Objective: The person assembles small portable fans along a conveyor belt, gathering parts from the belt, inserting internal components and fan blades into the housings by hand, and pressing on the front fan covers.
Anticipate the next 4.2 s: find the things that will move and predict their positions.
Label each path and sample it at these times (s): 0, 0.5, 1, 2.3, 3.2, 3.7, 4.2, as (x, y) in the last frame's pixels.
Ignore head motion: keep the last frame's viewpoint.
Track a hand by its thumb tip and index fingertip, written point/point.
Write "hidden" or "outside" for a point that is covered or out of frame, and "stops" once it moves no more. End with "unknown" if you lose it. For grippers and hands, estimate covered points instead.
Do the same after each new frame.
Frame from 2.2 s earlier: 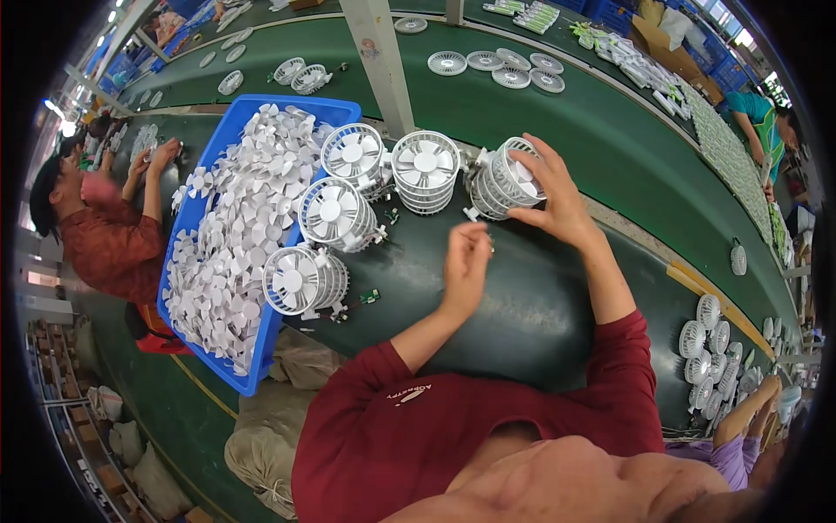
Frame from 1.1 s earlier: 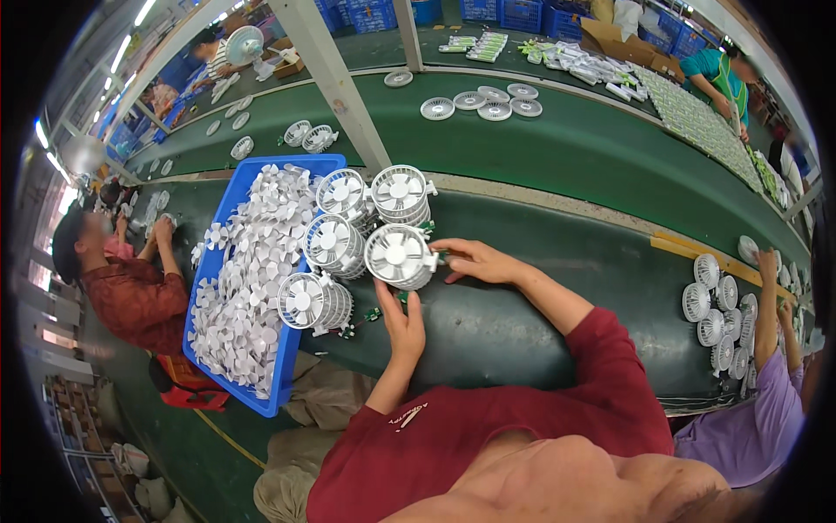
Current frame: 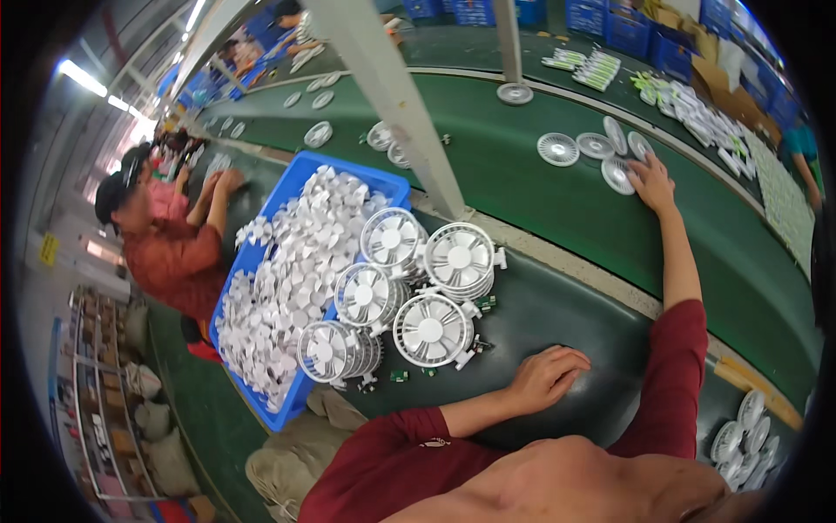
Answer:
round white fan cover: (619, 175) (550, 247) (510, 358) stops
round white fan cover: (647, 173) (596, 300) (549, 434) stops
round white fan cover: (640, 146) (597, 279) hidden (634, 365) stops
round white fan cover: (515, 93) (515, 93) (530, 99) (551, 353) stops
round white fan cover: (596, 145) (596, 145) (596, 145) (630, 190) (611, 389) stops
round white fan cover: (615, 135) (615, 135) (615, 135) (624, 169) (616, 358) (635, 330) (626, 324)
white fan housing with blades: (401, 153) (401, 153) (401, 153) (401, 153) (401, 153) (401, 153) (545, 197)
left hand: (573, 372)/(581, 367) (571, 369)/(579, 364) (573, 383)/(579, 372) (569, 376)/(577, 371) (588, 307)/(588, 291) (546, 202)/(524, 173) (551, 198)/(546, 183)
right hand: (627, 178)/(628, 163) (584, 293)/(574, 280) (525, 119)/(531, 100) (617, 195)/(626, 168) (626, 345)/(630, 332) (625, 314)/(645, 289) (602, 329)/(629, 295)

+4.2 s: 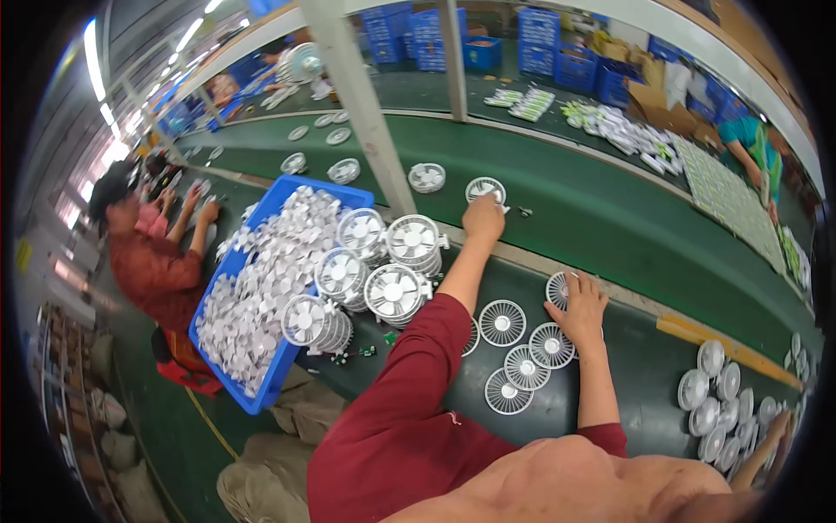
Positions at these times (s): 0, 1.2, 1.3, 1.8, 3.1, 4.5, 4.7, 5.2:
round white fan cover: (583, 335) (583, 335) (583, 335) (583, 335) (581, 338) (507, 247) (521, 253) (670, 282)
round white fan cover: (564, 290) (539, 258) (537, 260) (513, 263) (700, 301) stops
white fan housing with blades: (485, 194) (549, 261) (547, 262) (518, 263) (697, 303) stops
white fan housing with blades: (426, 177) (426, 177) (426, 177) (426, 177) (504, 218) (498, 243) (515, 249) (667, 284)
left hand: (496, 205)/(492, 195) (536, 251)/(547, 246) (533, 246)/(547, 244) (515, 237)/(537, 239) (499, 206)/(490, 195) (524, 248)/(525, 236) (537, 258)/(532, 237) (436, 241)/(446, 224)
right hand: (549, 307)/(568, 275) (538, 284)/(566, 243) (536, 285)/(562, 243) (513, 284)/(536, 240) (582, 354)/(589, 323) (538, 259)/(539, 238) (549, 252)/(556, 240) (529, 304)/(535, 271)

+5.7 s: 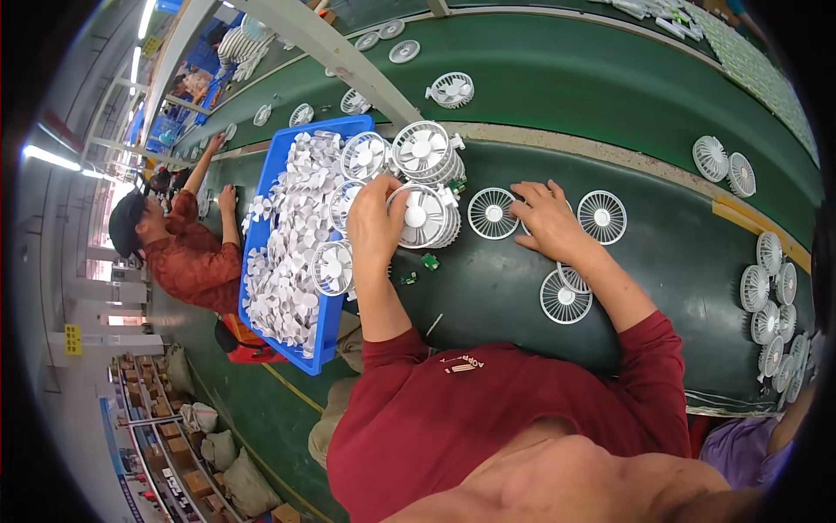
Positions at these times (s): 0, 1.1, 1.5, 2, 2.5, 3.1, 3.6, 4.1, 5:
round white fan cover: (537, 213) (590, 147) (609, 153) (629, 150) (732, 126) stops
round white fan cover: (601, 217) (601, 217) (601, 217) (601, 217) (599, 214) (622, 185) (638, 167) (641, 132) (613, 140)
white fan housing with blades: (415, 216) (627, 157) (651, 163) (646, 151) (730, 129) stops
white fan housing with blades: (451, 89) (451, 89) (451, 89) (451, 89) (506, 97) (569, 111) (592, 119) (579, 123) (578, 137)
left hand: (402, 192)/(395, 186) (530, 116)/(554, 116) (526, 122)/(548, 115) (546, 134)/(539, 113) (518, 101)/(504, 91) (558, 108)/(551, 93) (578, 115)/(576, 102) (565, 105)/(566, 101) (546, 110)/(552, 100)
right hand: (521, 235)/(520, 215) (579, 148)/(586, 125) (543, 173)/(559, 117) (560, 139)/(558, 115) (562, 230)/(567, 186) (600, 215)/(602, 164) (619, 174)/(622, 159) (611, 125)/(620, 106) (554, 158)/(571, 108)

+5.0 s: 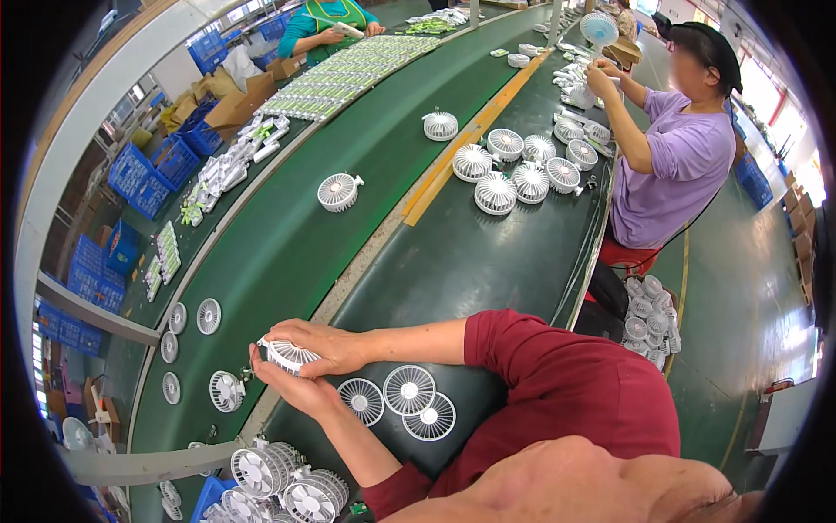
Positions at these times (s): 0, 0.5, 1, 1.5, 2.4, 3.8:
round white fan cover: (293, 353) (281, 357) (278, 354) (272, 353) (339, 182) (339, 182)
round white fan cover: (208, 315) (208, 315) (208, 315) (208, 315) (251, 272) (275, 355)
white fan housing with blades: (289, 358) (269, 368) (269, 364) (268, 361) (337, 187) (337, 187)
white fan housing with blades: (226, 390) (226, 390) (226, 390) (226, 390) (261, 339) (270, 362)
left hand: (260, 361)/(256, 343) (272, 361)/(260, 343) (278, 362)/(260, 342) (290, 357)/(264, 344) (250, 359)/(241, 359) (252, 374)/(243, 364)
right hand: (301, 381)/(267, 336) (304, 369)/(271, 324) (300, 364)/(277, 322) (291, 341)/(274, 330) (254, 291)/(251, 277) (261, 365)/(236, 364)

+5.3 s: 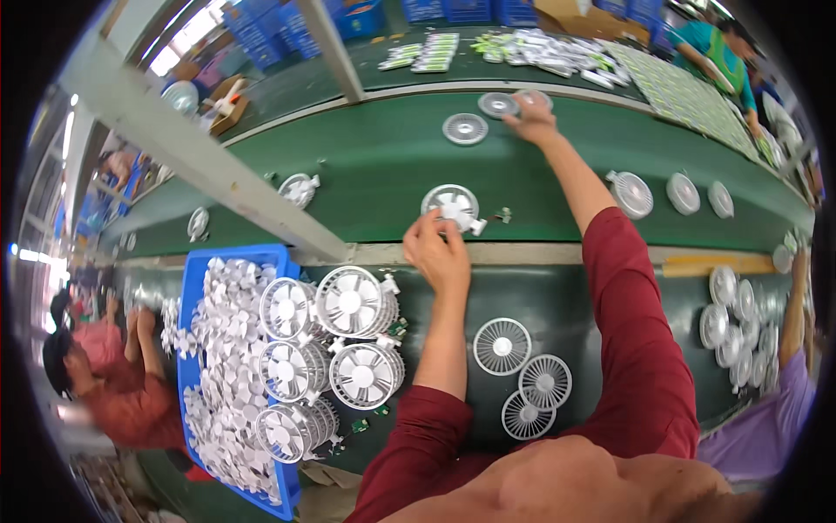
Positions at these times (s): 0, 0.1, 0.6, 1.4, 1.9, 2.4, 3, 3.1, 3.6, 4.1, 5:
round white fan cover: (532, 102) (545, 100) (539, 161) (559, 329) stops
round white fan cover: (498, 105) (505, 103) (527, 201) (520, 290) (520, 290) (520, 290) (520, 290) (520, 290) (520, 290) (510, 282) (543, 217)
round white fan cover: (465, 128) (465, 128) (465, 128) (502, 146) (527, 219) (540, 225) (531, 204) (536, 199) (583, 183) (735, 215) (735, 215)
white fan housing with blades: (451, 209) (469, 213) (469, 213) (444, 187) (512, 191) (512, 233) (525, 205) (531, 202) (582, 187) (734, 218) (734, 218)
white fan housing with blades: (298, 191) (298, 191) (298, 191) (298, 191) (298, 191) (298, 191) (298, 191) (298, 191) (298, 191) (384, 191) (504, 204)
left hand: (450, 224)/(434, 209) (461, 224)/(445, 208) (441, 219)/(431, 215) (439, 206)/(422, 191) (487, 213)/(501, 190) (481, 226)/(518, 215) (500, 228)/(495, 198) (512, 238)/(496, 204) (477, 208)/(451, 183) (419, 168)/(388, 160) (484, 192)/(470, 183)
right hand: (501, 117)/(511, 94) (508, 105)/(519, 90) (545, 179)/(538, 170) (508, 154)/(510, 144) (537, 213)/(531, 187) (549, 227)/(539, 197) (521, 264)/(517, 201) (539, 248)/(520, 199) (575, 194)/(593, 164) (520, 288)/(499, 258) (538, 215)/(535, 195)

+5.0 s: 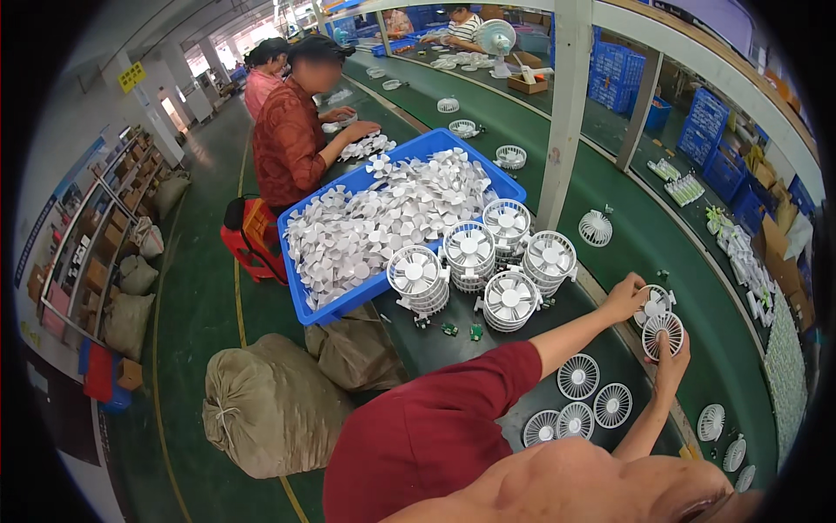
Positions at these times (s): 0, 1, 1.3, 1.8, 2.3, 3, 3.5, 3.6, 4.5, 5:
round white fan cover: (577, 377) (577, 377) (577, 377) (577, 377) (577, 361) (658, 338) (644, 328) (645, 325) (648, 324) (656, 332)
round white fan cover: (662, 336) (647, 322) (652, 324) (714, 380) stops
white fan housing with blades: (653, 306) (639, 321) (644, 322) (711, 381) stops
white fan housing with blades: (594, 228) (594, 228) (594, 228) (662, 271) (646, 276) (659, 351) (665, 340) (666, 335) (685, 317) (696, 323)
left hand: (643, 295)/(640, 284) (636, 310)/(640, 301) (641, 320)/(641, 300) (635, 272)/(629, 236) (627, 240)/(628, 241) (631, 296)/(645, 309) (630, 292)/(641, 298) (631, 295)/(640, 296) (634, 301)/(642, 295) (642, 309)/(648, 293)
right hand: (662, 331)/(668, 322) (636, 340)/(652, 305) (646, 333)/(656, 309) (657, 342)/(672, 331) (551, 364)/(558, 335) (656, 328)/(669, 311) (618, 329)/(653, 304) (627, 325)/(649, 302) (635, 336)/(656, 307) (640, 339)/(663, 314)

